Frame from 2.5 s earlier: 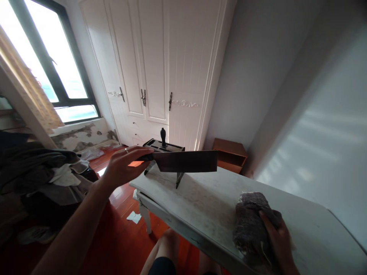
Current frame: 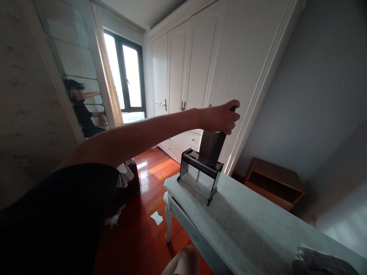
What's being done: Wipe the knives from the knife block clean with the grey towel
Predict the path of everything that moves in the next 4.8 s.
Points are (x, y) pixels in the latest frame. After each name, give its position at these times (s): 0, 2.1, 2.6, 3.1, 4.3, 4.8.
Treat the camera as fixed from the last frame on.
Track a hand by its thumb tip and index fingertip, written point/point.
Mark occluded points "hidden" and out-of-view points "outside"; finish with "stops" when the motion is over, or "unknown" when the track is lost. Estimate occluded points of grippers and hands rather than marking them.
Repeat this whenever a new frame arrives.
grey patterned towel: hidden hidden hidden outside (222, 224) (222, 224)
left hand: (223, 128)/(220, 134) (221, 124)/(223, 133) (220, 122)/(220, 130) (221, 124)/(223, 131) (227, 125)/(226, 133) (228, 127)/(229, 135)

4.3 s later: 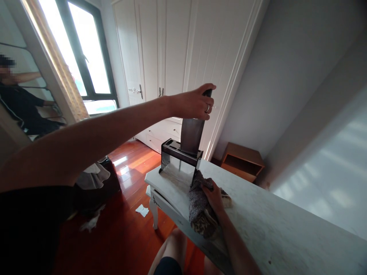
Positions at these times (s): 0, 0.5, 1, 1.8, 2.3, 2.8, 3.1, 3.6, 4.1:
cleaver with black handle: (194, 128) (195, 129) (193, 130) (191, 147) (194, 156) (194, 158) (194, 151) stops
honing steel with black handle: hidden hidden hidden hidden (184, 134) (184, 134) (184, 134) (184, 134) (181, 146)
left hand: (205, 112)/(204, 122) (206, 114)/(207, 123) (203, 118)/(204, 124) (196, 139)/(192, 146) (195, 149)/(190, 157) (198, 150)/(203, 158) (194, 139)/(208, 145) (183, 132)/(181, 124) (188, 142)/(185, 137)

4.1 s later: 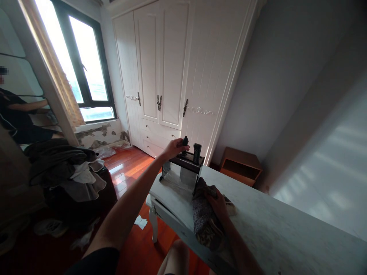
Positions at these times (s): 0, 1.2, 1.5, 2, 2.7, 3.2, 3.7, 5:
honing steel with black handle: (183, 154) (196, 107) (199, 102) (218, 154) (254, 201) (264, 203) (258, 209) (308, 241)
grey patterned towel: (208, 215) (205, 209) (206, 215) (215, 218) (269, 255) (289, 272) outside (300, 255)
left hand: (190, 149)/(187, 144) (206, 85)/(207, 81) (212, 76)/(212, 68) (238, 123)/(234, 120) (267, 182)/(257, 174) (254, 181)/(242, 175) (230, 189)/(229, 191) (256, 214)/(252, 222)
right hand: (206, 192)/(207, 191) (205, 192)/(205, 190) (205, 193)/(205, 190) (214, 199)/(214, 195) (270, 230)/(268, 224) (291, 242)/(289, 240) (304, 249)/(302, 249) (319, 266)/(299, 240)

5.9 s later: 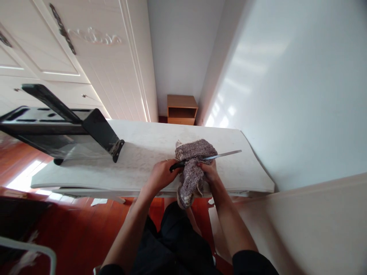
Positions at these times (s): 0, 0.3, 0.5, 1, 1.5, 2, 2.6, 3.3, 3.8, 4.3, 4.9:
honing steel with black handle: (204, 160) (201, 155) (200, 152) (201, 155) (196, 154) (192, 153) (190, 154) (186, 153) (180, 151) (171, 144) (175, 148)
grey patterned towel: (194, 168) (188, 168) (187, 166) (190, 166) (196, 160) (199, 154) (204, 152) (207, 150) (213, 148) (209, 149) (191, 152)
left hand: (180, 168)/(179, 168) (177, 165)/(177, 165) (176, 162)/(177, 162) (179, 162)/(177, 160) (176, 158)/(176, 162) (176, 160)/(173, 159) (168, 155)/(167, 164) (167, 161)/(162, 157) (157, 158)/(154, 157) (148, 158)/(146, 159) (155, 159)/(153, 160)
right hand: (197, 164)/(200, 151) (191, 163)/(190, 155) (190, 158)/(189, 150) (193, 160)/(195, 153) (201, 153)/(204, 140) (206, 147)/(210, 139) (213, 146)/(215, 140) (216, 142)/(213, 141) (226, 140)/(221, 140) (220, 142)/(218, 141) (196, 148)/(202, 143)

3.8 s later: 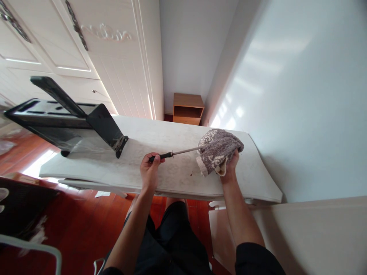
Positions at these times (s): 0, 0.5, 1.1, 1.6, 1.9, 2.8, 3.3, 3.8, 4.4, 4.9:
honing steel with black handle: (182, 151) (174, 144) (177, 148) (173, 145) (171, 144) (182, 146) (190, 152) (197, 155) (193, 164) (187, 161)
grey patterned towel: (217, 150) (213, 150) (194, 152) (202, 152) (209, 143) (193, 149) (189, 152) (186, 156) (201, 157) (198, 155)
left hand: (159, 156)/(156, 155) (150, 156)/(148, 156) (157, 158)/(154, 158) (152, 156)/(151, 158) (149, 157)/(149, 157) (159, 162)/(157, 159) (170, 166)/(169, 162) (177, 172)/(182, 168) (176, 173)/(175, 173) (172, 171)/(171, 166)
right hand: (232, 143)/(226, 142) (225, 144)/(223, 142) (199, 149)/(206, 144) (220, 137)/(219, 138) (224, 119)/(224, 121) (207, 147)/(202, 143) unknown

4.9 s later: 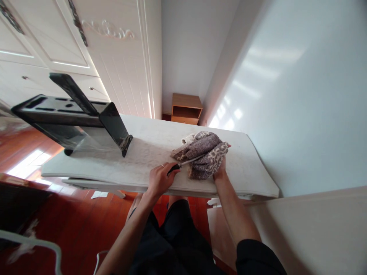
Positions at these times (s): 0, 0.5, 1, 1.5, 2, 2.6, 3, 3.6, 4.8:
honing steel with black handle: (193, 160) (182, 158) (180, 158) (180, 158) (186, 153) (193, 146) (190, 145) (188, 145) (186, 144)
grey patterned towel: (203, 154) (202, 155) (200, 156) (199, 156) (187, 162) (189, 160) (190, 159) (190, 159) (190, 163)
left hand: (178, 170)/(177, 165) (165, 167)/(165, 166) (165, 168)/(165, 167) (165, 168)/(165, 166) (171, 166)/(170, 166) (183, 163)/(180, 162) (180, 164)/(178, 158) (177, 165)/(178, 161) (176, 165)/(176, 156)
right hand: (222, 142)/(210, 141) (208, 154)/(210, 151) (206, 151)/(210, 147) (209, 151)/(210, 148) (186, 170)/(188, 163) (188, 165)/(190, 160) (187, 163)/(189, 158) (190, 164)/(192, 158) (188, 174)/(190, 166)

